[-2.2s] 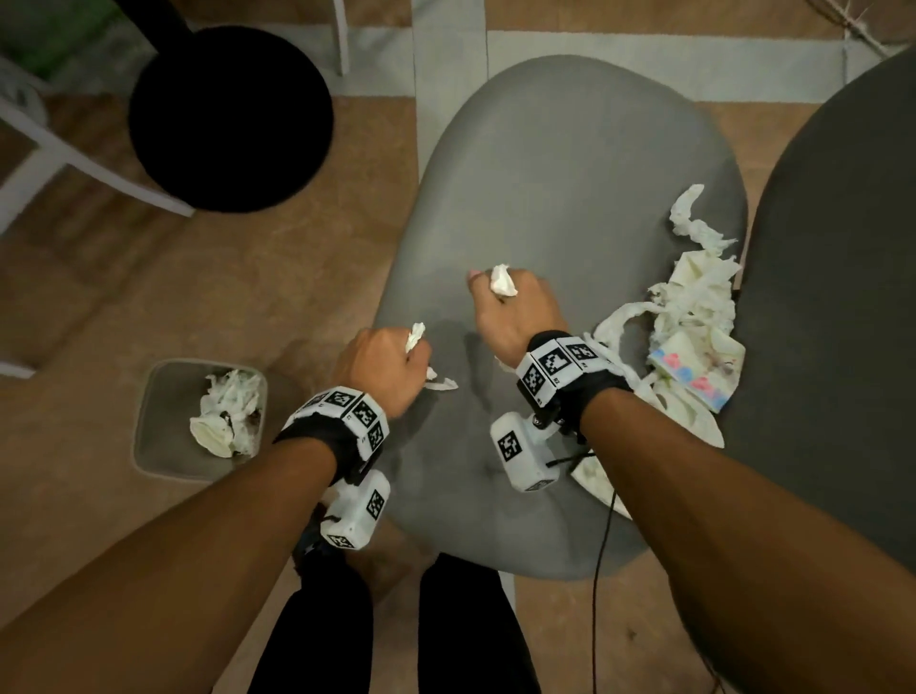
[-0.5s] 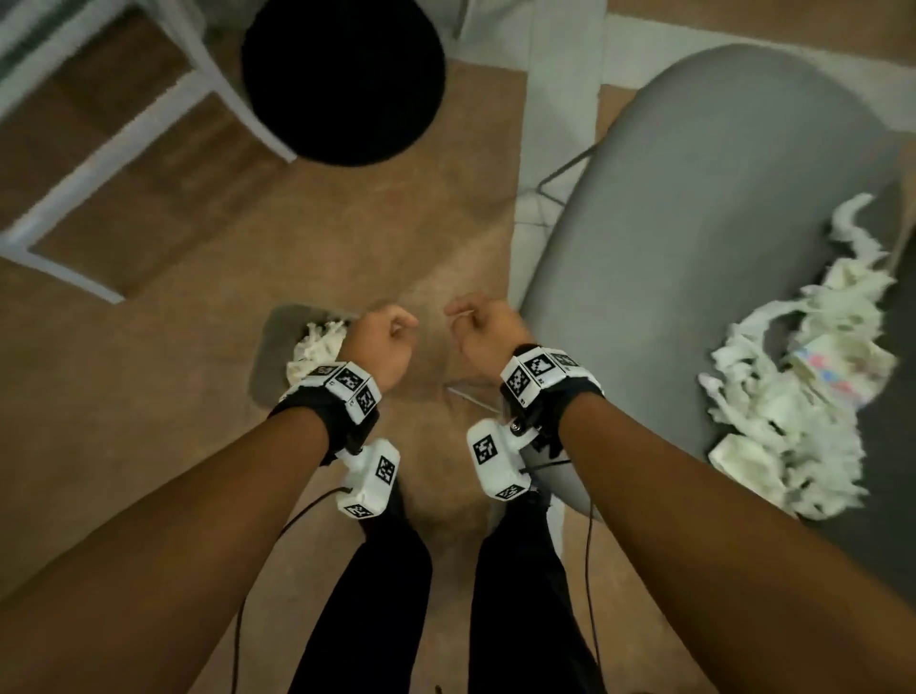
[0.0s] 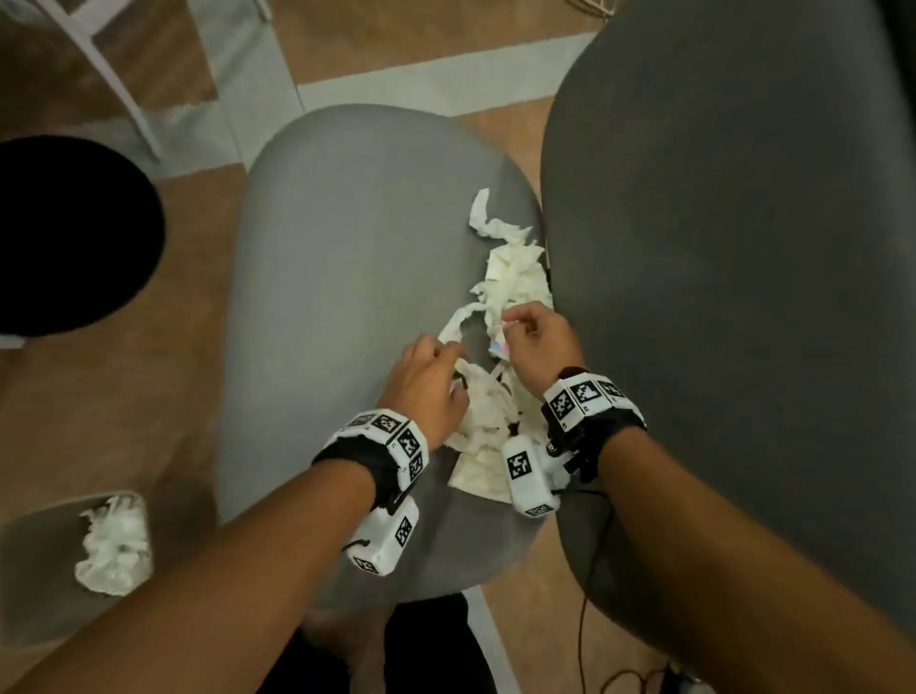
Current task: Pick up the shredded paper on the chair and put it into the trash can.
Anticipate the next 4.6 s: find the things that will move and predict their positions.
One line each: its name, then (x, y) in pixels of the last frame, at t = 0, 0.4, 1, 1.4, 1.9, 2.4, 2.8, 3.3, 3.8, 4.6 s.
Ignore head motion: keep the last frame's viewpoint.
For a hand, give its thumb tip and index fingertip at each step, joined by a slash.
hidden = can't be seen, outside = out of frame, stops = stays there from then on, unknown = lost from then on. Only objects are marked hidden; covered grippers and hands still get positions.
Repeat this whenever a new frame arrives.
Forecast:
bunch of white paper strips: (469, 365) (436, 396) (391, 381) (343, 360) (184, 457) (35, 563) (82, 547) hidden hidden hidden
large crumpled white paper wad: (511, 265) (498, 261) (449, 252) (417, 297) (261, 386) (83, 549) (111, 550) hidden hidden hidden
crushed paper cup with pink and blue print: (499, 345) (499, 345) (499, 345) (499, 345) (499, 345) (499, 345) (499, 345) (499, 345) (499, 345) (475, 329)
twisted white paper shreds: hidden (397, 419) (397, 419) (397, 419) (397, 419) (397, 419) (397, 419) (397, 419) (407, 414) (438, 395)
left hand: (455, 390)/(463, 360) (411, 369)/(427, 358) (383, 354)/(360, 366) (335, 362)/(314, 399) (134, 442)/(149, 490) (22, 616)/outside (40, 592)/(43, 564) (29, 550)/(46, 534) (375, 434)/(385, 399) (418, 371)/(428, 368)
right hand: (513, 325)/(500, 321) (488, 281)/(507, 226) (461, 250)/(464, 245) (412, 272)/(419, 278) (230, 361)/(247, 367) (44, 536)/(72, 524) (46, 555)/(102, 518) (115, 518)/(82, 532) (421, 391)/(403, 393) (467, 354)/(496, 311)

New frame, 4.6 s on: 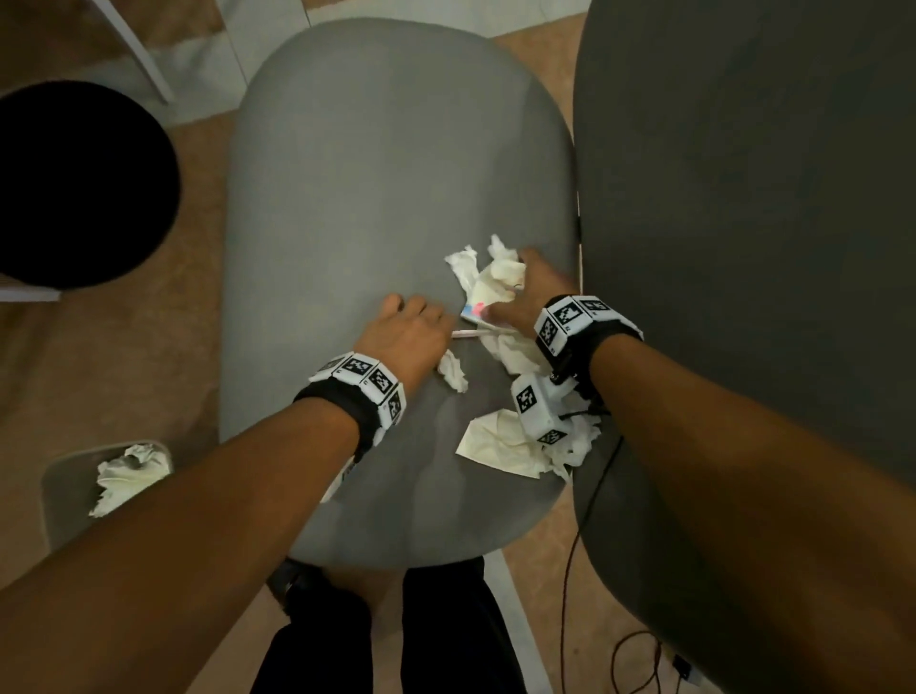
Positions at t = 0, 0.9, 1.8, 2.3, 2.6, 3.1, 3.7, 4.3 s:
crushed paper cup with pink and blue print: (491, 286) (301, 268) (122, 498) (130, 494) stops
twisted white paper shreds: (449, 358) (274, 350) (115, 505) hidden hidden hidden hidden hidden
short white paper scrap: hidden (310, 399) (310, 399) (310, 399) (348, 356) hidden hidden hidden
crushed white paper cup: hidden hidden hidden (510, 353) (510, 353) (515, 349) (511, 336) (530, 308)
flattened white paper cup: (502, 442) (502, 442) (502, 442) (502, 442) (502, 442) (502, 442) (486, 455) (437, 359)
clump of shredded white tissue: (572, 441) (572, 441) (572, 441) (572, 441) (572, 441) (572, 441) (572, 441) (494, 414)
left hand: (425, 332)/(438, 329) (218, 381)/(245, 366) (97, 541)/(94, 519) (161, 420)/(182, 409) (360, 417)/(365, 381) (391, 343)/(414, 325) (487, 504)/(488, 421) (434, 383)/(416, 359)
right hand: (480, 313)/(515, 265) (280, 296)/(301, 273) (95, 544)/(139, 494) (167, 428)/(167, 429) (412, 363)/(401, 357) (522, 390)/(538, 317) (507, 361)/(538, 323) (514, 334)/(544, 297)

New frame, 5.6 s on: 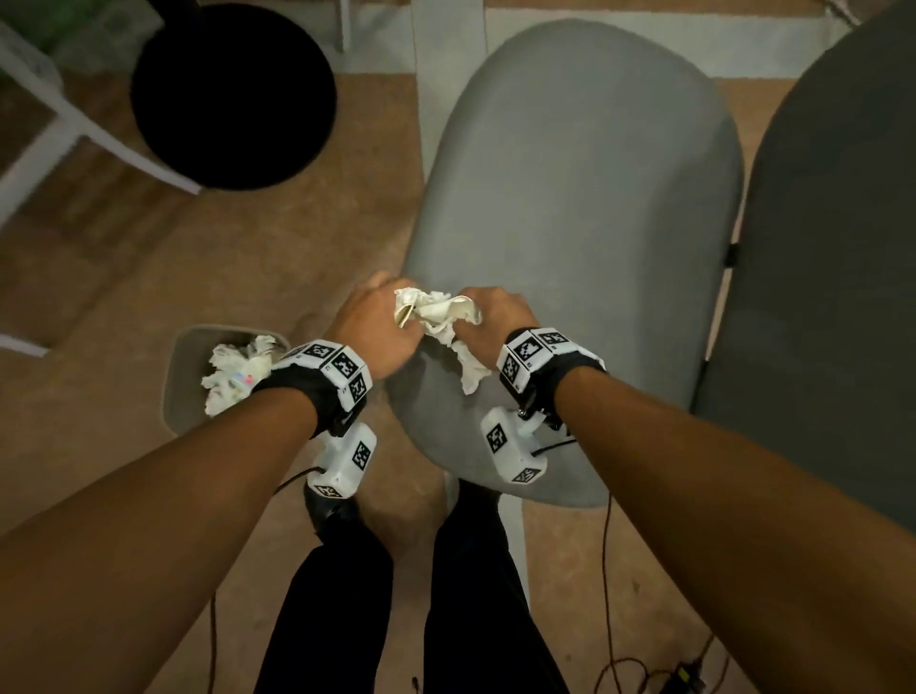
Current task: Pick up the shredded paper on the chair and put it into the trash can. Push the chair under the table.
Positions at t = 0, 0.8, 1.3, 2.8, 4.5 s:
crushed white paper cup: (461, 309) (220, 373) hidden hidden hidden
flattened white paper cup: (418, 308) (198, 383) hidden hidden hidden
clump of shredded white tissue: (467, 358) (181, 413) hidden hidden hidden
left hand: (410, 325)/(413, 327) (201, 408)/(182, 383) (175, 417)/(162, 369) unknown
right hand: (462, 322)/(453, 314) (219, 378)/(224, 362) (238, 417)/(198, 389) unknown

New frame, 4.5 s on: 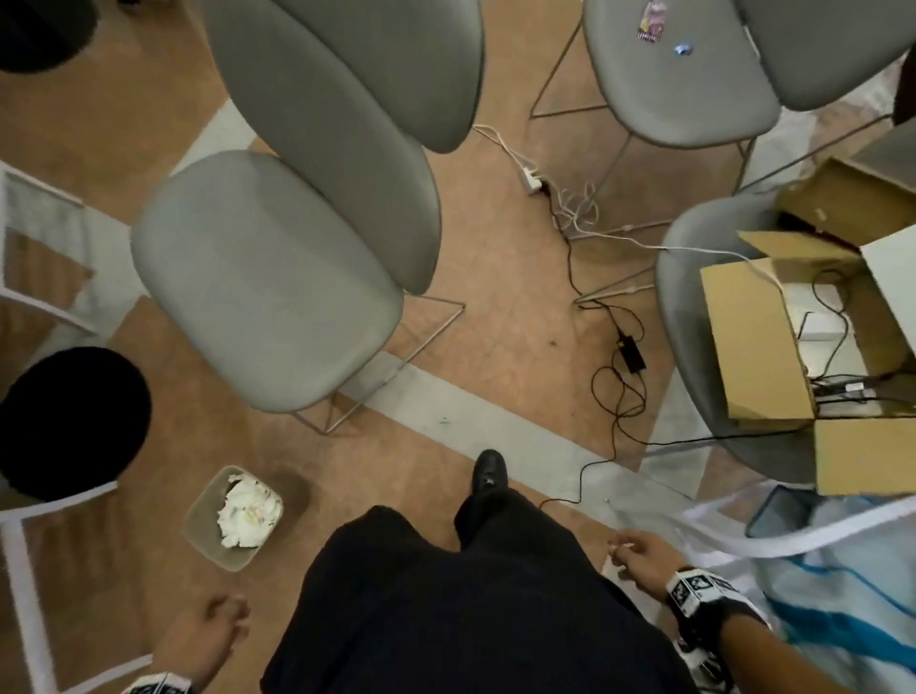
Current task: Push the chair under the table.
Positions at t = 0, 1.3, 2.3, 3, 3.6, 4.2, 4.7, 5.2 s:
gray padded chair: (268, 279) (272, 291) (248, 274) (237, 277) (247, 267) (248, 272) (226, 276) (213, 272)

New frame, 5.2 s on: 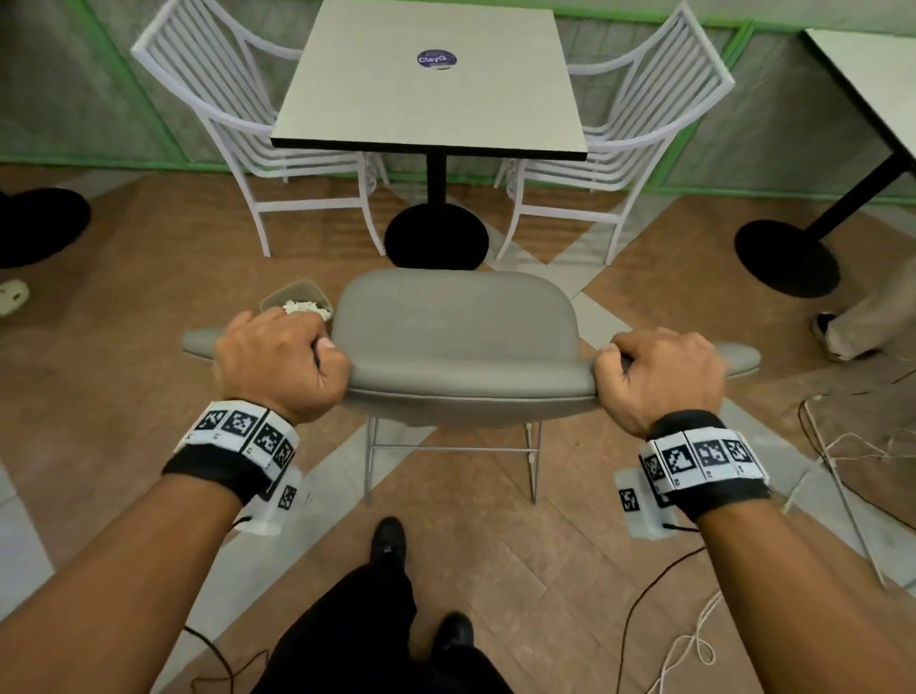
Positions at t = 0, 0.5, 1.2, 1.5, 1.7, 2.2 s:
gray padded chair: (455, 326) (455, 303) (431, 195) (419, 156) (410, 139) (408, 104)
left hand: (327, 345)/(311, 362) (325, 303)/(311, 320) (333, 189)/(318, 205) (334, 144)/(319, 161) (331, 123)/(317, 139) (329, 83)/(317, 99)
right hand: (609, 352)/(635, 382) (595, 308)/(618, 334) (556, 197)/(577, 219) (540, 156)/(556, 176) (528, 133)/(544, 154) (517, 93)/(532, 116)

